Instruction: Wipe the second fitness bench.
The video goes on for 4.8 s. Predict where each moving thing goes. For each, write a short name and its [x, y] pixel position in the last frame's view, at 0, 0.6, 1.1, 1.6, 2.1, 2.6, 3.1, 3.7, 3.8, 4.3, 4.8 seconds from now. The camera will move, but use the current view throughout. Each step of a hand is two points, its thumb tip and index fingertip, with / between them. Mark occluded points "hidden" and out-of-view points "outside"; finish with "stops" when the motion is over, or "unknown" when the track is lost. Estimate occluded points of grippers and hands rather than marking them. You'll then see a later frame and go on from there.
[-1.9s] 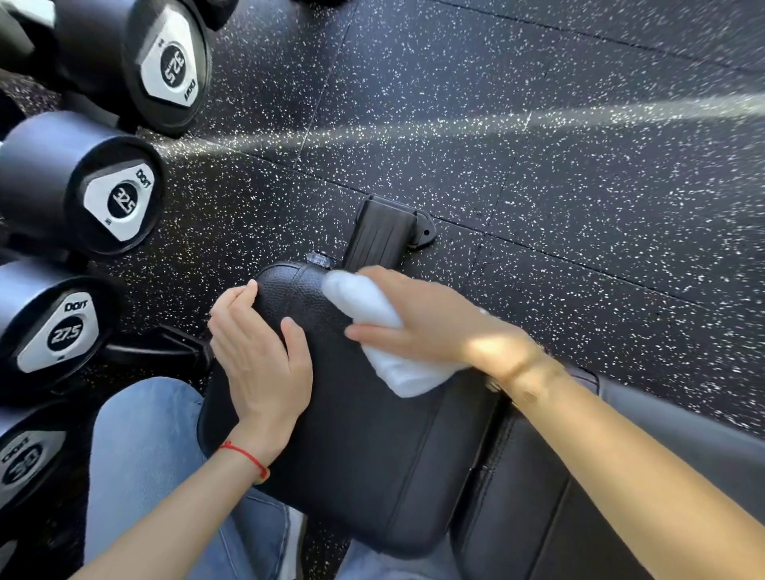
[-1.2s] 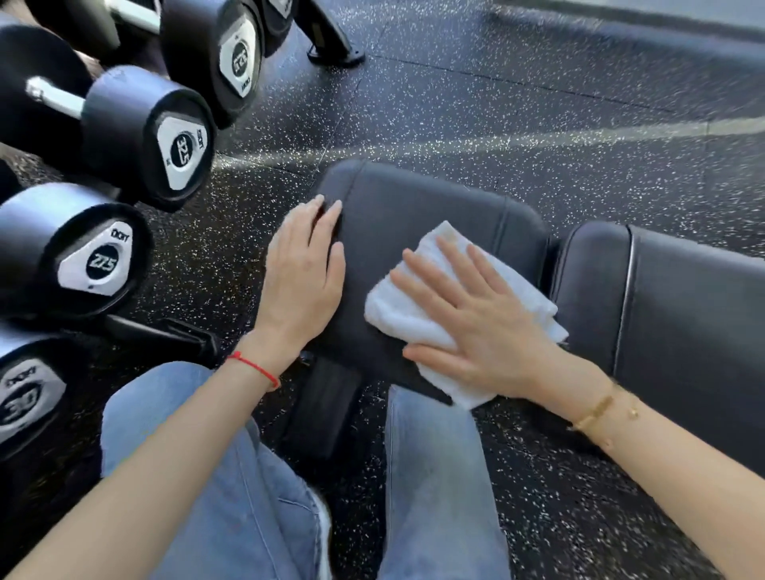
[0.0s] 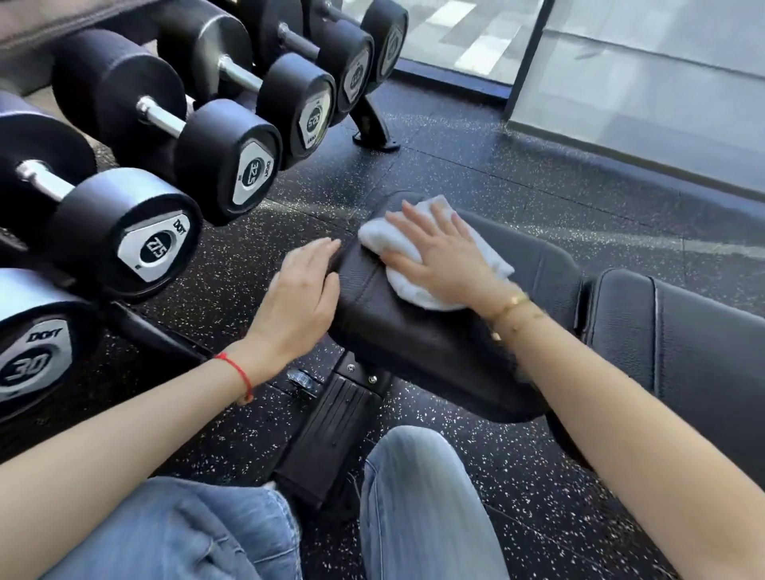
white towel: [430, 255] [420, 243] [467, 355] [504, 366] [511, 342] [595, 379] [630, 381] [698, 409] [732, 385] outside [731, 493]
left hand: [330, 273]/[333, 243] [334, 278]/[337, 249] [361, 270]/[367, 241] [396, 265]/[402, 243] [400, 269]/[403, 242] [464, 276]/[467, 245] [514, 288]/[512, 257] [516, 289]/[514, 261] [528, 291]/[525, 265] [573, 325]/[570, 288] [571, 322]/[570, 289]
right hand: [387, 251]/[389, 212] [377, 237]/[384, 202] [419, 387]/[423, 319] [451, 375]/[471, 318] [473, 329]/[480, 282] [556, 361]/[566, 313] [582, 362]/[594, 320] [669, 375]/[678, 344] [706, 348]/[718, 325] [728, 391]/[743, 353] [659, 489]/[687, 417]

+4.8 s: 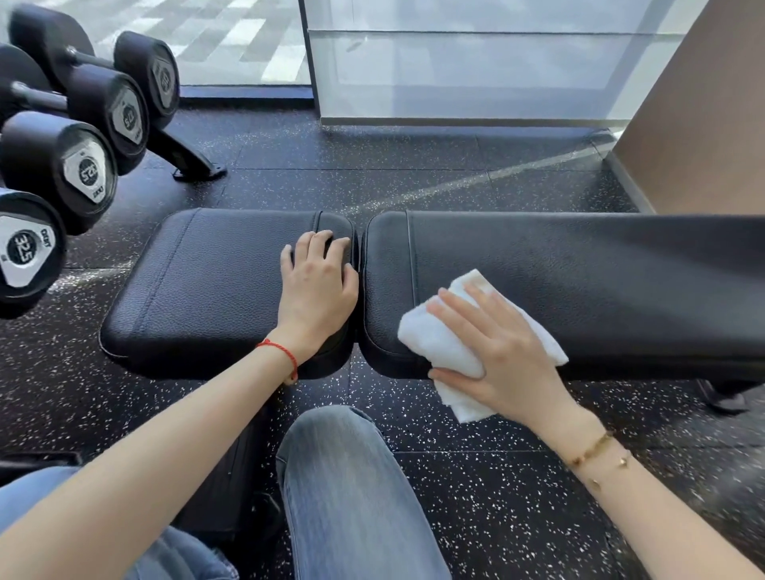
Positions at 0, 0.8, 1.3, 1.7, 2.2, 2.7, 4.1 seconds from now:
white towel: [472, 342] [431, 324] [451, 268] [546, 271] [510, 296] [454, 304] [385, 247]
left hand: [345, 266]/[341, 240] [350, 268]/[351, 243] [368, 274]/[365, 248] [368, 276]/[365, 248] [367, 276]/[365, 246] [344, 272]/[340, 244] [302, 273]/[303, 241]
right hand: [428, 363]/[436, 302] [387, 317]/[400, 276] [420, 253]/[422, 233] [510, 248]/[516, 229] [478, 283]/[476, 252] [421, 297]/[417, 259] [350, 233]/[352, 220]

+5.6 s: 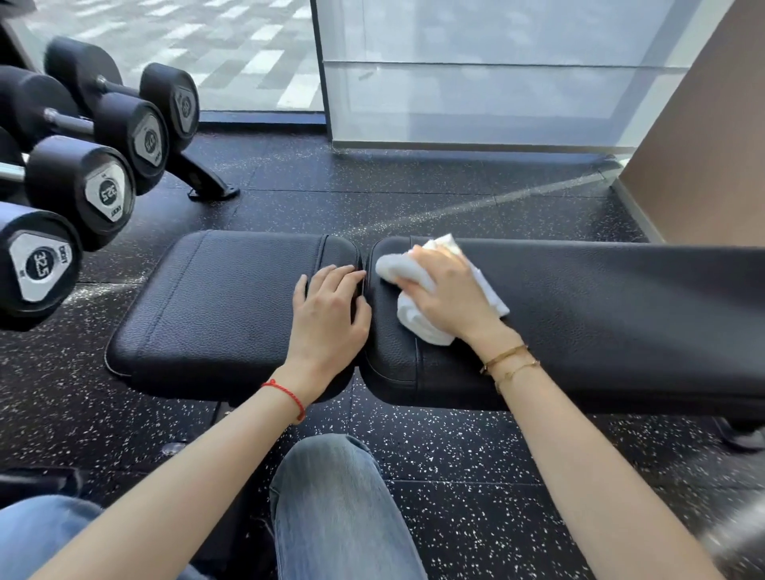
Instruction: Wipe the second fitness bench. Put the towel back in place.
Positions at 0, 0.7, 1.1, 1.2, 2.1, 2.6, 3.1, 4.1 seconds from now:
white towel: [435, 288] [323, 281] [172, 81] outside hidden hidden hidden hidden
left hand: [361, 298]/[362, 273] [205, 274]/[209, 257] outside outside unknown
right hand: [404, 279]/[408, 273] [302, 269]/[312, 237] [138, 63]/[163, 20] outside unknown

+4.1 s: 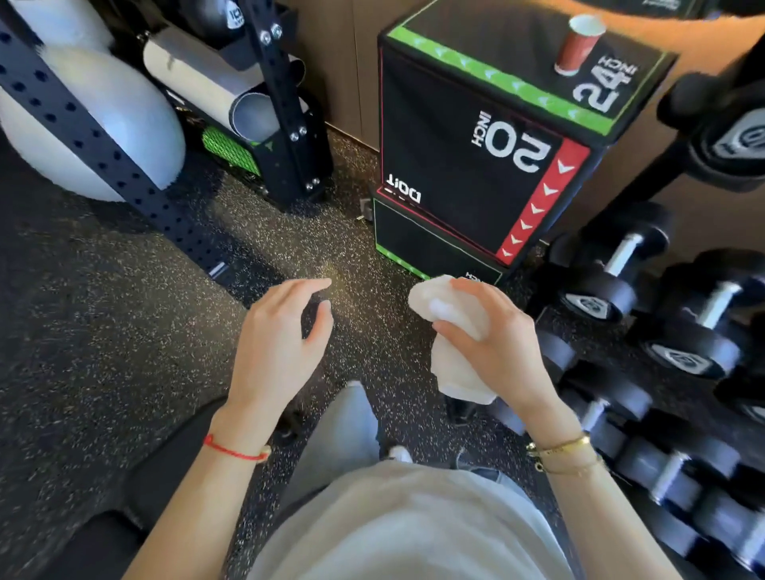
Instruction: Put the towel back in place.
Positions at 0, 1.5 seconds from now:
white towel: [455, 335] [451, 20]
left hand: [323, 306]/[327, 286] outside
right hand: [439, 327]/[454, 287] [445, 12]/[463, 1]

